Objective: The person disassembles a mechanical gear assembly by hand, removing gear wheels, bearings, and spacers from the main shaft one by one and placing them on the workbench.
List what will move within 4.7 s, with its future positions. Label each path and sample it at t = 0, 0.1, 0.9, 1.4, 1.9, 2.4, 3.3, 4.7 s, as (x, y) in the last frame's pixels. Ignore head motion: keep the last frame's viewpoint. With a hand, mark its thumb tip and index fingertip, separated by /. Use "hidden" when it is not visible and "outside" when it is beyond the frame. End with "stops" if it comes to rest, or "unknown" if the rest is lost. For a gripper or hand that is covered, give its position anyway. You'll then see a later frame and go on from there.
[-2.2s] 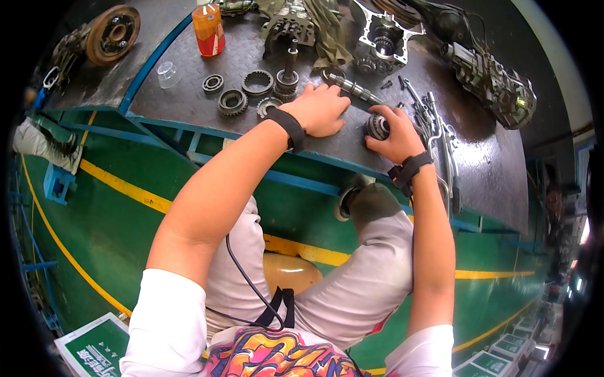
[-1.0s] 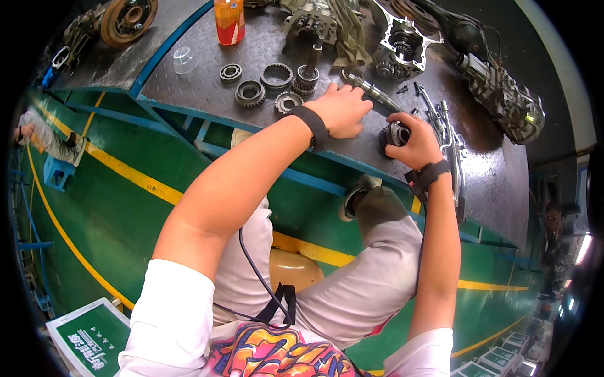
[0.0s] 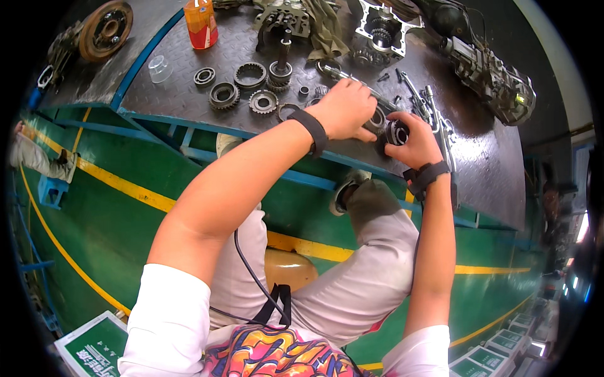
toothed gear with silver hub face: (397, 133) (395, 133) (374, 140) (380, 135) (379, 138) (376, 139) (379, 146) (386, 133)
thick gear with shiny inner ring: (376, 118) (375, 107) (348, 101) (350, 102) (349, 103) (347, 101) (347, 103) (358, 103)
left hand: (368, 138)/(362, 105) (370, 129)/(363, 96) (350, 118)/(336, 92) (349, 115)/(339, 90) (346, 109)/(340, 89) (342, 109)/(340, 88) (340, 110)/(342, 86) (309, 111)/(317, 83)
right hand: (390, 145)/(390, 119) (390, 145)/(389, 118) (370, 157)/(365, 123) (374, 150)/(371, 116) (370, 152)/(376, 118) (365, 158)/(377, 120) (372, 169)/(381, 134) (366, 135)/(374, 111)

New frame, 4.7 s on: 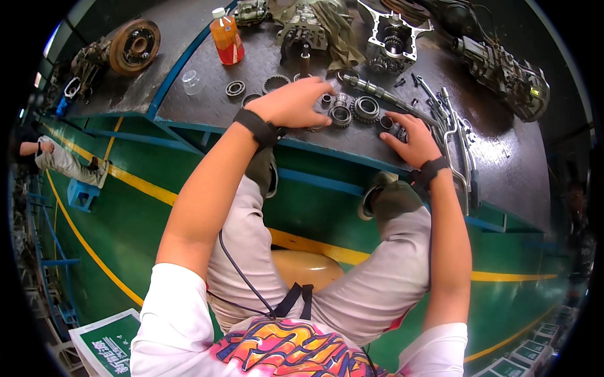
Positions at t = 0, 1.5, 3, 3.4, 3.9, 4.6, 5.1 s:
left hand: (327, 116)/(333, 90) (291, 123)/(290, 113) (306, 87)/(313, 92) (248, 51)/(263, 54) (211, 46)/(221, 48) (226, 45)/(236, 43) (272, 54)/(282, 59)
right hand: (383, 136)/(388, 113) (366, 123)/(359, 100) (335, 113)/(329, 120) (288, 64)/(283, 65) (254, 39)/(254, 36) (290, 43)/(293, 42) (428, 76)/(416, 65)

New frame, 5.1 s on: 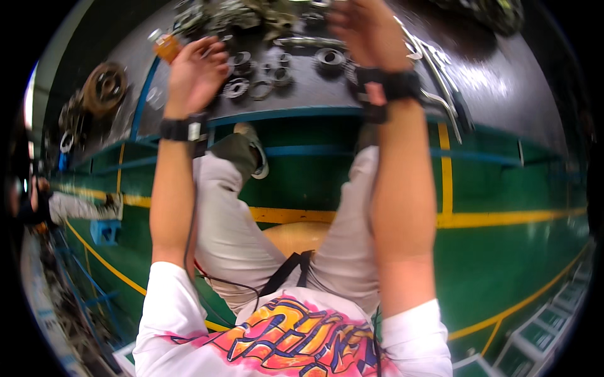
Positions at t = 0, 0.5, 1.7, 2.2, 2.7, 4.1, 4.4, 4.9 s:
large splined sleeve ring: hidden hidden (357, 51) (307, 78) stops
left hand: (198, 43)/(207, 43) (204, 47)/(211, 47) (206, 51)/(215, 45) (206, 52)/(216, 46) (212, 55)/(215, 53) (207, 105)/(199, 82) (193, 95)/(187, 78) (194, 90)/(188, 78)
right hand: outside (375, 22)/(375, 25) (356, 68)/(368, 32) (314, 98)/(305, 60) (345, 51)/(346, 40) (204, 133)/(196, 141) (257, 108)/(250, 110) outside/(289, 1)

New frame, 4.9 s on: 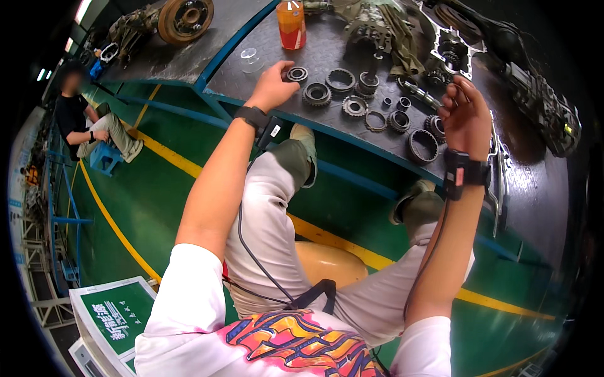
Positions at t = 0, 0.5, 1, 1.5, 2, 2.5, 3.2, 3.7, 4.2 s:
dark helical gear wheel: (317, 93) (317, 93) (323, 90) (394, 91) (449, 109) (453, 112) (420, 110) (295, 75) (307, 86)
left hand: (296, 83)/(293, 66) (313, 88)/(307, 69) (320, 104)/(316, 94) (371, 79)/(385, 83) (417, 84)/(444, 98) (433, 93)/(440, 102) (419, 104)/(409, 102) (290, 85)/(272, 78) (307, 98)/(299, 82)
right hand: (463, 84)/(453, 78) (427, 117)/(423, 108) (430, 127)/(426, 120) (420, 126)/(419, 109) (449, 114)/(442, 98) (453, 116)/(445, 108) (434, 119)/(427, 112) (463, 164)/(465, 158) (442, 166)/(459, 143)

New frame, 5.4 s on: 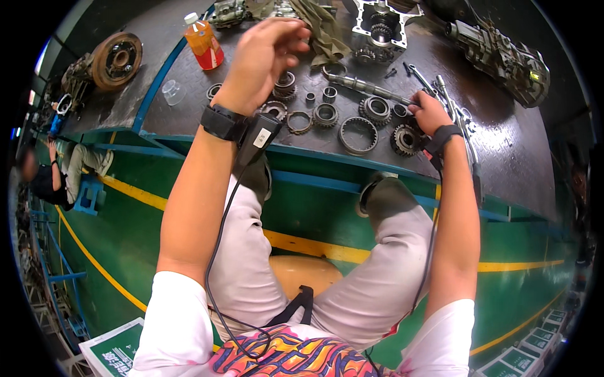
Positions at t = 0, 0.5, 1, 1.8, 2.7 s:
long steel main shaft: (375, 90) (390, 59) (384, 65) (369, 76) (382, 82)
short input shaft with gear: (285, 82) (274, 75) (250, 46) (260, 50) (256, 60)
left hand: (288, 26)/(296, 25) (273, 52)/(274, 52) (208, 40)/(221, 33) (222, 37)/(231, 36) (230, 42)/(234, 41)
right hand: (408, 105)/(410, 100) (435, 100)/(433, 94) (431, 106)/(429, 96) (414, 108)/(412, 100) (418, 104)/(419, 97)

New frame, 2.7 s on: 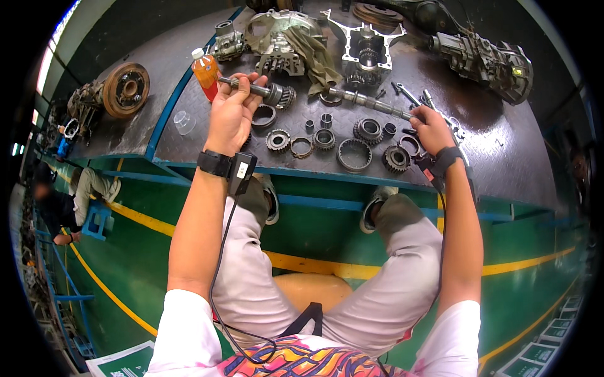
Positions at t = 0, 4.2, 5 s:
short input shaft with gear: (266, 91) (294, 105) (294, 105)
left hand: (243, 75)/(245, 74) (338, 287)/(337, 283) (190, 52)/(194, 46)
right hand: (412, 119)/(414, 112) (437, 46)/(430, 36) (454, 141)/(452, 135)

